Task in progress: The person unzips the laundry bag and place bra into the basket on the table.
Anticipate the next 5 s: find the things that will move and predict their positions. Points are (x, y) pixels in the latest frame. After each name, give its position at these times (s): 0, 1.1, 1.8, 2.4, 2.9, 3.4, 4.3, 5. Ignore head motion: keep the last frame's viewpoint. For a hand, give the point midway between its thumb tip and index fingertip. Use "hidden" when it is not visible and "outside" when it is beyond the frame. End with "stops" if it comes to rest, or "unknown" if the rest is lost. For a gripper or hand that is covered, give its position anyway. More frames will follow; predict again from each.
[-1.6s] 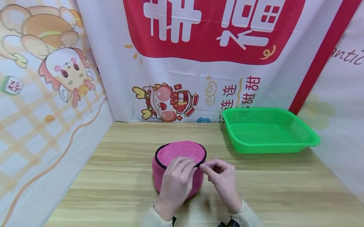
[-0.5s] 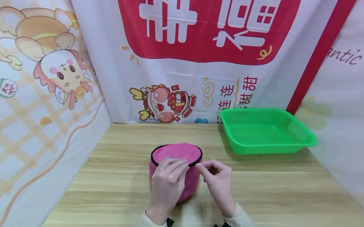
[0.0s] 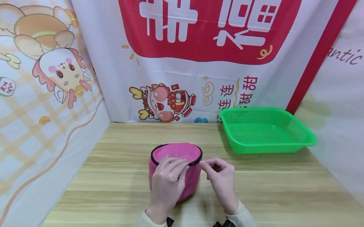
right hand: (198, 162) (193, 169) (197, 166) (194, 169) (194, 169) (192, 170) (194, 169) (195, 168)

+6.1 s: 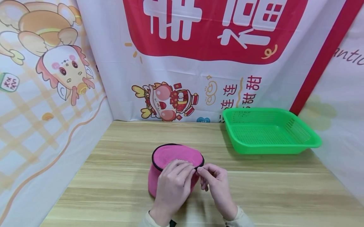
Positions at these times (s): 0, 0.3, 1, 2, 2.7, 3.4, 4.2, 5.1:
pink mesh laundry bag: (175, 172) (175, 171) (176, 172) (183, 171) (184, 172) (185, 172) (183, 170) (181, 169)
right hand: (195, 170) (195, 170) (197, 168) (203, 165) (201, 168) (201, 168) (199, 168) (195, 172)

